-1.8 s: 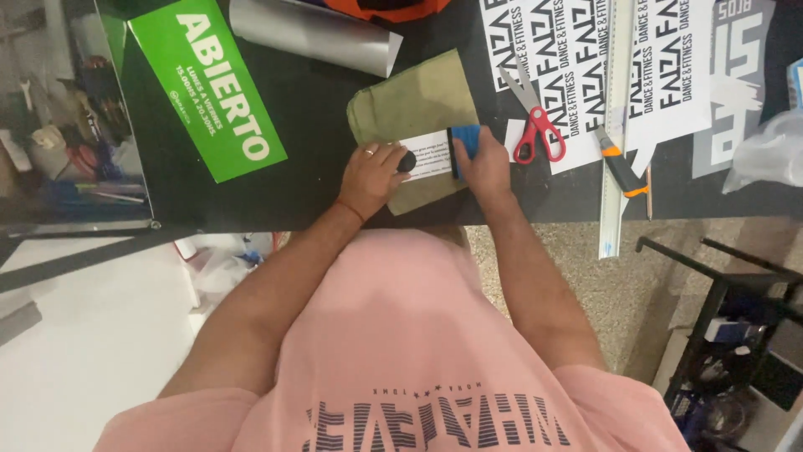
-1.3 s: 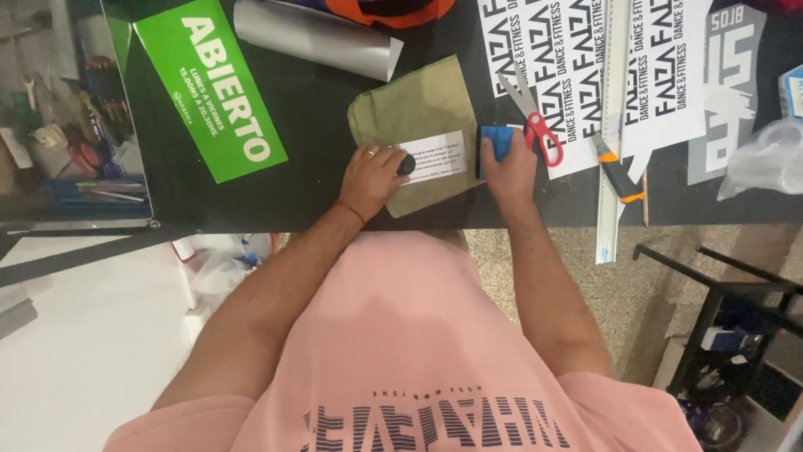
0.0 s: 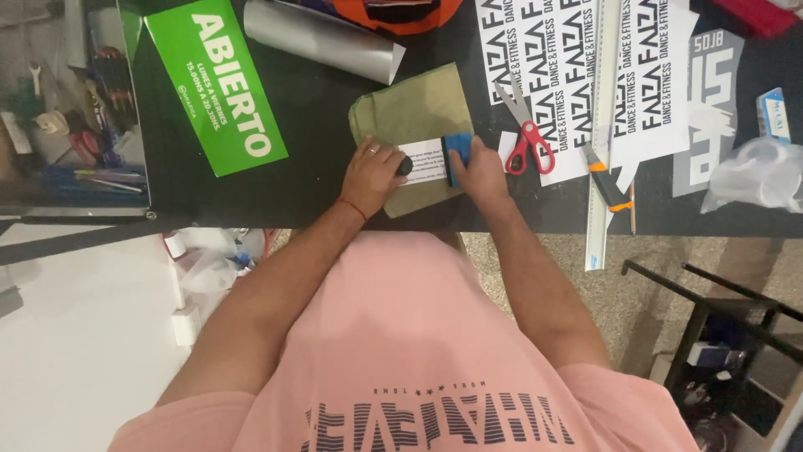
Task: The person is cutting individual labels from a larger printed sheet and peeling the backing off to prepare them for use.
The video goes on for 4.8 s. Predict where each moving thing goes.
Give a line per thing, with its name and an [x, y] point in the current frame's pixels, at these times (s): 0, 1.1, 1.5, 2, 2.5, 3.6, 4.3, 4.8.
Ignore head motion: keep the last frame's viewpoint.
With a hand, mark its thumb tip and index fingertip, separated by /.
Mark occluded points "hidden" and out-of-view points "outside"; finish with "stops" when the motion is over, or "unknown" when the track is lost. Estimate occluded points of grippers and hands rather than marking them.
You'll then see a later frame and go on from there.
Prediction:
metal plaque with printed text and crucifix: [409, 163] [415, 163] [420, 173] [419, 153] stops
blue squeegee: [458, 156] [495, 151] [495, 151] [495, 151] [495, 151] [495, 151] [495, 151] [465, 178]
round black magnet: [403, 164] [406, 164] [411, 161] [351, 129] hidden [350, 133] stops
white backing paper: hidden hidden hidden hidden hidden [425, 202] [430, 146] [429, 138]
left hand: [406, 179]/[403, 155] [406, 165]/[410, 161] [421, 168]/[419, 159] [359, 129]/[352, 122] [411, 142]/[419, 103] [426, 182]/[421, 179] [438, 119]/[435, 122] [437, 111]/[435, 110]
right hand: [451, 152]/[468, 154] [443, 162]/[447, 156] [445, 175]/[449, 170] [442, 173]/[448, 168] [434, 195]/[448, 174] [449, 213]/[444, 202] [459, 188]/[463, 189] [476, 181]/[472, 175]

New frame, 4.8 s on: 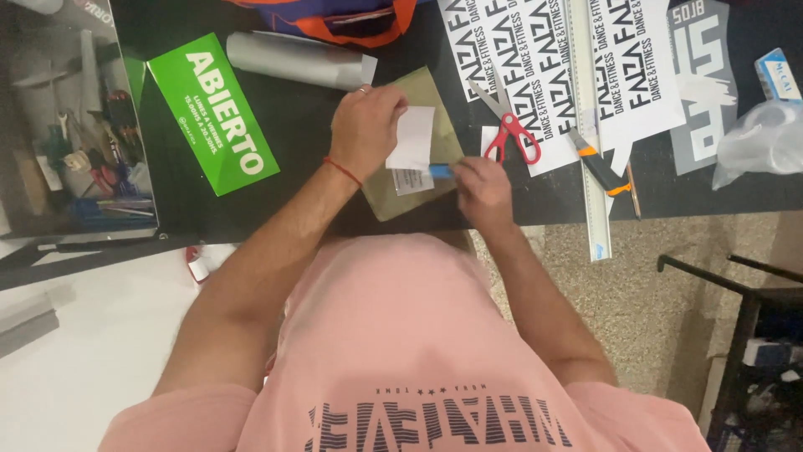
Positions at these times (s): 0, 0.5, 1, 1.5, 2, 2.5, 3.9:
blue squeegee: [443, 171] [410, 186] [407, 178] [404, 166] [401, 153] [396, 139] [415, 165]
white backing paper: [410, 138] [411, 131] [408, 126] [404, 116] [401, 108] [396, 97] [315, 107]
left hand: [403, 107]/[401, 107] [392, 101]/[394, 106] [389, 95]/[392, 97] [384, 87]/[386, 91] [380, 81]/[384, 83] [373, 72]/[377, 77] [405, 217]/[409, 203]
right hand: [456, 174]/[452, 169] [427, 192]/[409, 186] [424, 183]/[406, 177] [417, 172]/[404, 165] [413, 161]/[401, 151] [410, 145]/[397, 136] [416, 177]/[420, 156]

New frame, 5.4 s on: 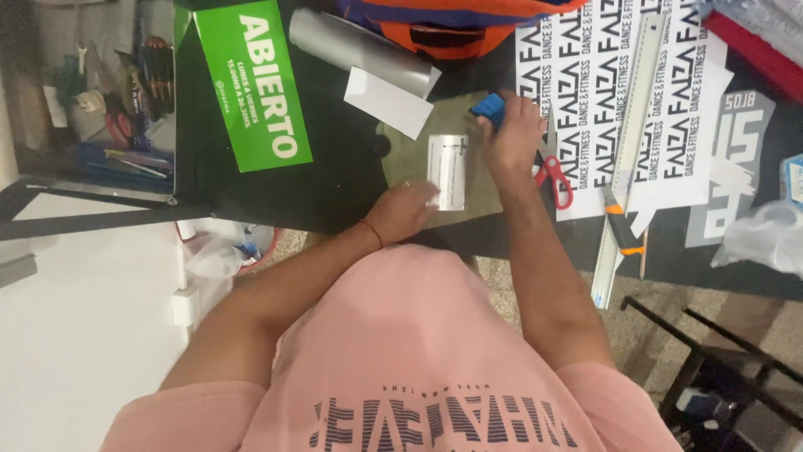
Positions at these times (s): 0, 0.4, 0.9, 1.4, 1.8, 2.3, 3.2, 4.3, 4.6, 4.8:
metal plaque with printed text and crucifix: [447, 172] [444, 176] [471, 211] [525, 261] [549, 298] [509, 262] [490, 292] [478, 295] [488, 347] [489, 346]
blue squeegee: [489, 109] [522, 122] stops
olive green cloth: [437, 151] [437, 151] [440, 166] [438, 179] [486, 361] stops
left hand: [437, 209]/[437, 192] [452, 179]/[428, 163] [444, 163]/[440, 176] [402, 135]/[395, 132] [498, 292]/[500, 267] [433, 311]/[424, 281] [430, 346]/[416, 326] [398, 318]/[390, 297] [377, 450]/[423, 429] [392, 388]/[403, 339]
right hand: [475, 121]/[501, 96] [458, 192]/[466, 180] [473, 213]/[483, 197] [544, 274]/[545, 242] [569, 346]/[561, 320] [592, 337]/[602, 321] [613, 323]/[615, 310] [550, 435]/[557, 368] [557, 358]/[574, 296] [550, 362]/[583, 321]

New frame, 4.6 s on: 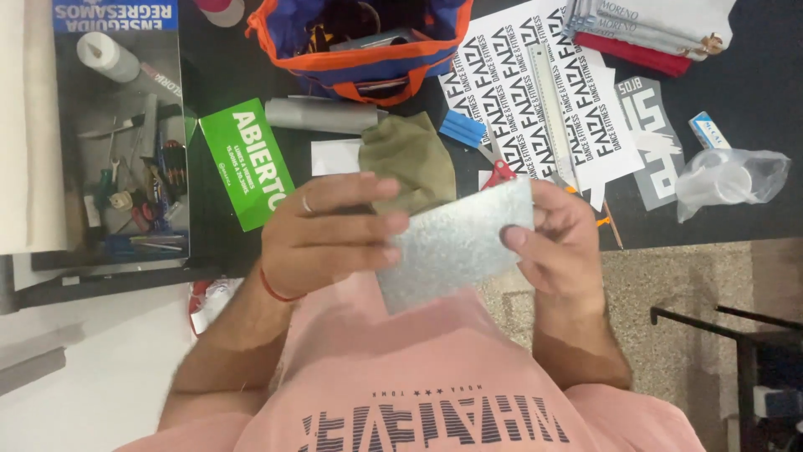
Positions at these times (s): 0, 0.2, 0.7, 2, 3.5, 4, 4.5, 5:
metal plaque with printed text and crucifix: [454, 244] [456, 245] [454, 241] [430, 160] [445, 183] [449, 203] [448, 221] [435, 215]
orange and black utility knife: [590, 210] [590, 210] [590, 210] [588, 192] [527, 225] [551, 209] [578, 190] [582, 155]
left hand: [357, 261]/[395, 263] [366, 237]/[361, 180] [386, 232]/[374, 162] [422, 132]/[417, 111] [442, 158]/[452, 122] [445, 189]/[456, 150] [449, 211]/[463, 174] [437, 211]/[445, 172]
right hand: [510, 237]/[506, 185] [507, 245]/[518, 201] [513, 249]/[524, 215] [576, 191]/[587, 176] [513, 252]/[477, 265] [536, 234]/[495, 242] [554, 208]/[522, 218] [581, 154]/[581, 127]

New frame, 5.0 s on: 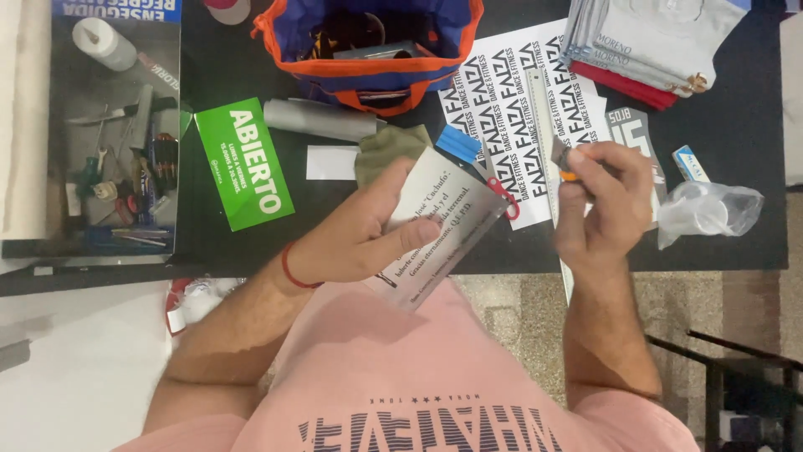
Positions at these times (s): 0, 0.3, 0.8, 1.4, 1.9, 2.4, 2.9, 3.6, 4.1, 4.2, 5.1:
metal plaque with printed text and crucifix: [430, 230] [401, 201] [369, 215] [385, 228] [391, 219] [407, 210] [429, 173] [412, 179] [414, 184] [415, 185] [405, 159]
olive green cloth: [386, 153] [386, 153] [386, 153] [416, 165] [420, 169] [422, 139] stops
orange and black utility knife: [575, 182] [516, 195] [452, 217] [462, 220] [488, 223] [485, 218] [517, 215] [491, 222] [494, 219] [493, 219] [462, 244]
left hand: [433, 227]/[442, 189] [401, 197]/[396, 161] [385, 210]/[384, 188] [403, 224]/[422, 193] [412, 212]/[422, 163] [414, 158]/[405, 116] [382, 211]/[375, 210] [434, 198]/[435, 192] [437, 200]/[436, 195] [439, 199]/[437, 195] [427, 168]/[424, 160]
right hand: [572, 180]/[574, 154] [510, 194]/[505, 168] [440, 214]/[430, 208] [452, 225]/[438, 213] [473, 222]/[470, 215] [457, 211]/[460, 207] [492, 197]/[497, 194] [524, 191]/[487, 188] [502, 175]/[483, 191] [502, 179]/[483, 193] [449, 235]/[443, 249]

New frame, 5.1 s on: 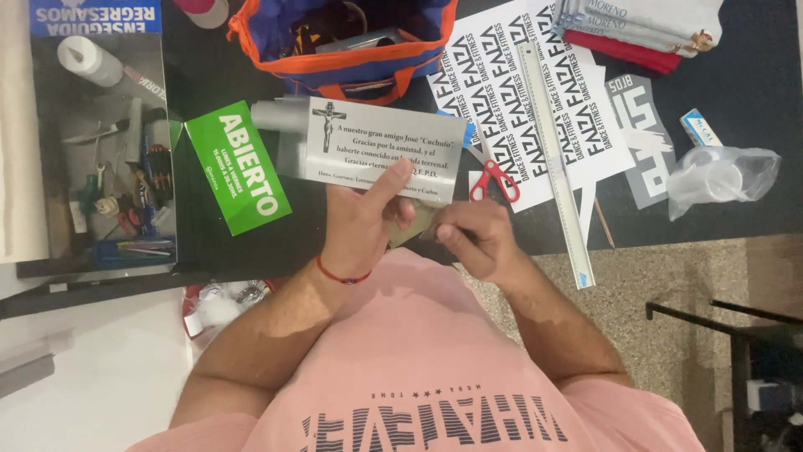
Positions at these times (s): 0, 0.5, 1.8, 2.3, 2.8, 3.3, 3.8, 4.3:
metal plaque with printed text and crucifix: [384, 151] [386, 153] [388, 192] [385, 196] [373, 172] [386, 172] [405, 232] [409, 241]
orange and black utility knife: [452, 234] [496, 226] [559, 175] [523, 252] [498, 242] [476, 252] [494, 241] [495, 239]
left hand: [406, 158]/[404, 150] [400, 159]/[406, 141] [404, 229]/[406, 192] [406, 238]/[410, 204] [374, 185]/[362, 155] [383, 170]/[366, 150] [400, 256]/[400, 257] [388, 269]/[425, 247]
right hand: [437, 225]/[433, 239] [475, 238]/[481, 229] [514, 175]/[529, 177] [485, 270]/[482, 226] [460, 238]/[465, 239] [433, 250]/[438, 244] [473, 223]/[460, 235] [469, 235]/[464, 243]

